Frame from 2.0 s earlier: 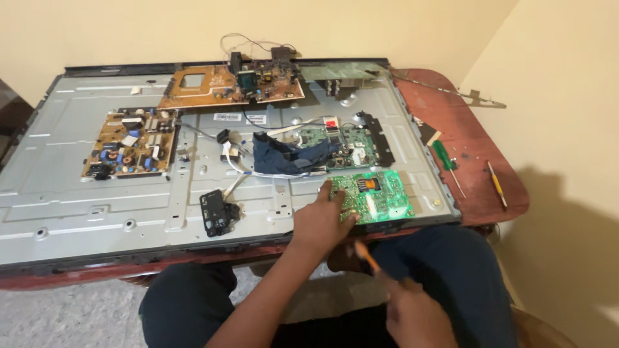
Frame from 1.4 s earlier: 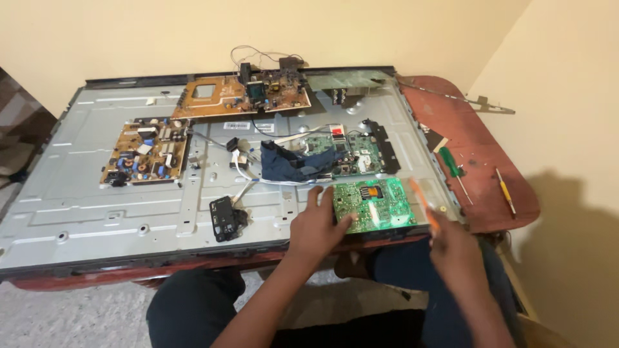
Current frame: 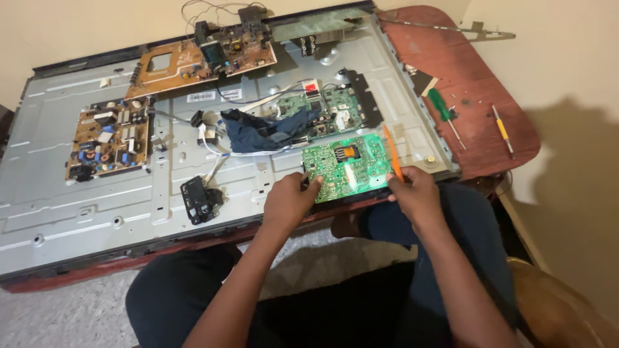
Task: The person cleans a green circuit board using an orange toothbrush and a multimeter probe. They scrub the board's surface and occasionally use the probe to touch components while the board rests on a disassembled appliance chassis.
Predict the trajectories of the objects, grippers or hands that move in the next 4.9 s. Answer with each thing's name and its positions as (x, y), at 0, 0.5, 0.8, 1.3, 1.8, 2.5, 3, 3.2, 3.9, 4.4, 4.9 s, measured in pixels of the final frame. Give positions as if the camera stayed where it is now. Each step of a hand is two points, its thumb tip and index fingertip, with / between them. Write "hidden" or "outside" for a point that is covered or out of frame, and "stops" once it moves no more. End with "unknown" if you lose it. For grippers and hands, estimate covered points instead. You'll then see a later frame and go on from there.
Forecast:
orange toothbrush: (398, 167) (397, 168) (397, 171) (393, 158) (328, 182) (299, 194) (304, 206) (277, 189) (300, 175) stops
red and black probe tool: hidden hidden hidden (270, 170) hidden hidden hidden (371, 168) (383, 149) stops
left hand: (321, 179)/(306, 189) (321, 180)/(305, 189) (319, 179)/(303, 190) (279, 164)/(274, 177) (308, 167)/(338, 172) (295, 176)/(305, 188) (298, 175)/(308, 196) (287, 159)/(287, 181) (327, 174)/(307, 187) stops
right hand: (388, 175)/(390, 175) (387, 177)/(390, 174) (386, 177)/(390, 176) (390, 182)/(397, 157) (340, 209)/(343, 203) (338, 225)/(324, 203) (323, 227)/(318, 217) (357, 183)/(354, 181) (358, 159)/(362, 155) stops

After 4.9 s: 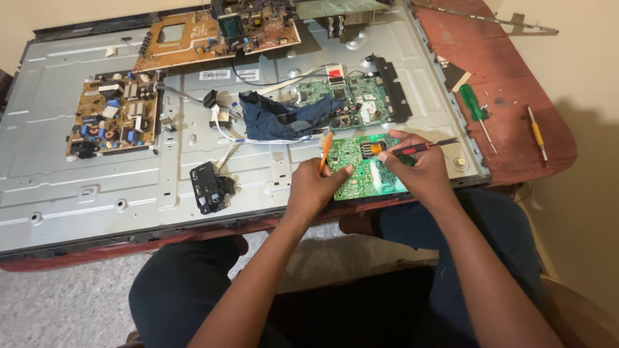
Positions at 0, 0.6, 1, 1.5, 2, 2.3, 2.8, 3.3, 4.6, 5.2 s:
orange toothbrush: (320, 171) (334, 189) (329, 202) (327, 198) (332, 202) (333, 204) (330, 204) (307, 174) (315, 174) (315, 175)
red and black probe tool: (412, 150) (413, 160) (402, 169) (398, 170) (396, 167) (398, 168) (396, 169) (481, 139) (404, 156) (402, 156)
left hand: (349, 171)/(326, 185) (362, 186)/(354, 175) (358, 191)/(368, 192) (362, 188)/(363, 190) (365, 197)/(366, 205) (366, 197)/(370, 203) (358, 189)/(362, 207) (322, 167)/(312, 184) (363, 183)/(347, 152) (365, 183)/(348, 153)
right hand: (384, 160)/(388, 156) (384, 170)/(385, 166) (386, 174)/(380, 180) (380, 177)/(375, 179) (388, 175)/(377, 181) (392, 174)/(380, 180) (381, 178)/(372, 184) (449, 136)/(447, 133) (379, 160)/(381, 157) (378, 160)/(382, 158)

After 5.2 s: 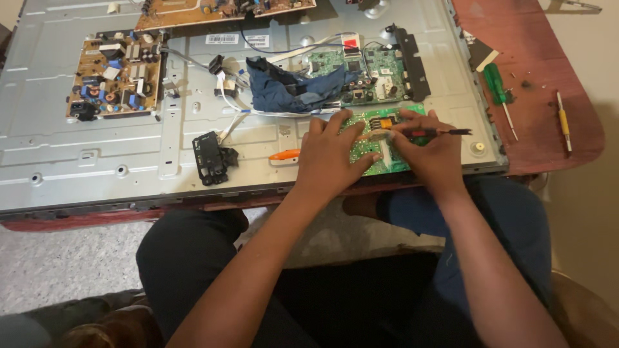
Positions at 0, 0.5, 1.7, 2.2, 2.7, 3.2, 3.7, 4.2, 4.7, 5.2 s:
orange toothbrush: (324, 148) (325, 150) (333, 153) (323, 147) (325, 157) (335, 154) (339, 156) stops
red and black probe tool: (420, 132) (419, 134) (487, 116) (378, 172) (440, 157) (428, 153) (420, 154) (420, 152) (418, 156) (467, 118)
left hand: (376, 160)/(361, 127) (377, 160)/(362, 126) (351, 145)/(353, 120) (362, 139)/(368, 132) (374, 170)/(361, 115) (364, 181)/(376, 147) (362, 179)/(374, 145) (365, 178)/(374, 145) (366, 180)/(374, 147) (364, 183)/(373, 149)
right hand: (393, 135)/(397, 134) (392, 138)/(396, 134) (464, 120)/(440, 140) (382, 186)/(356, 183) (432, 161)/(428, 143) (418, 157)/(410, 147) (410, 155)/(406, 145) (409, 154)/(406, 145) (408, 153)/(410, 148) (461, 118)/(467, 112)

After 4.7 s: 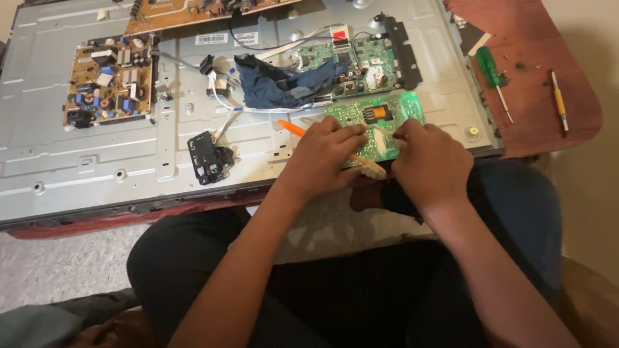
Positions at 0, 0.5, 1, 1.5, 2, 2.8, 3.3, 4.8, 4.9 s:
red and black probe tool: (411, 145) (459, 103) (448, 83) (428, 82) (419, 87) (395, 92) (401, 92) (407, 131) (404, 132)
right hand: (401, 142)/(402, 137) (453, 103)/(459, 97) (436, 89)/(448, 80) (412, 86)/(431, 74) (403, 93)/(420, 86) (378, 92)/(390, 87) (382, 96)/(393, 94) (388, 133)/(387, 122) (384, 137)/(382, 123)

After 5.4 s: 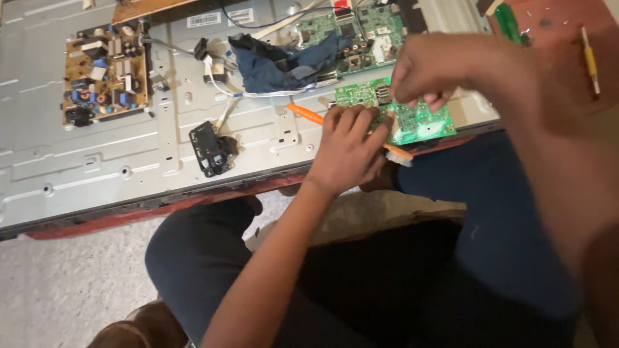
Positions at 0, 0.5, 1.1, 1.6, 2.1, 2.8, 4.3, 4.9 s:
green circuit board: (394, 110) (382, 116) (392, 121) (391, 127) (386, 118) (384, 121) (389, 122) (399, 123)
red and black probe tool: hidden hidden hidden hidden hidden hidden (530, 14) (492, 105)
left hand: (380, 155)/(388, 115) (381, 156)/(387, 120) (386, 158)/(392, 119) (378, 138)/(373, 102) (386, 148)/(372, 101) (383, 153)/(368, 98) (381, 143)/(374, 100) (379, 144)/(378, 110)
right hand: (400, 102)/(399, 104) (394, 120)/(400, 113) (404, 124)/(405, 109) (409, 125)/(396, 106) (417, 102)/(391, 92) (400, 121)/(386, 97) outside (474, 109)/(486, 99)

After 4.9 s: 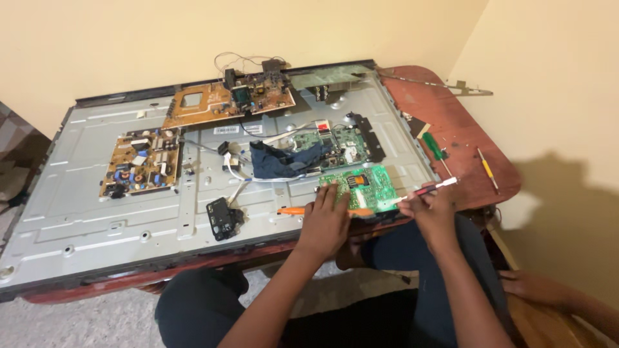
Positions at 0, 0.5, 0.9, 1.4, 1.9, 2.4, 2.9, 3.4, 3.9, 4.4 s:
orange toothbrush: (326, 211) (326, 221) (324, 223) (325, 228) (326, 227) (336, 250) (350, 264) (352, 255) (381, 243) (379, 222)
red and black probe tool: (422, 191) (412, 187) (403, 183) (407, 182) (414, 186) (363, 208) (392, 198) hidden hidden hidden
left hand: (350, 216)/(348, 192) (346, 229)/(354, 208) (346, 228)/(353, 207) (345, 228)/(352, 205) (344, 229)/(351, 207) (349, 236)/(351, 237) (364, 254)/(363, 262) (342, 201)/(346, 208) (362, 220)/(338, 175) (358, 221)/(331, 165)
right hand: (411, 194)/(418, 188) (400, 193)/(413, 183) (397, 189)/(410, 179) (394, 188)/(405, 180) (400, 191)/(411, 182) (362, 213)/(357, 195) (387, 199)/(376, 212) (366, 281)/(356, 274) (391, 282)/(393, 253) (382, 247)/(386, 223)

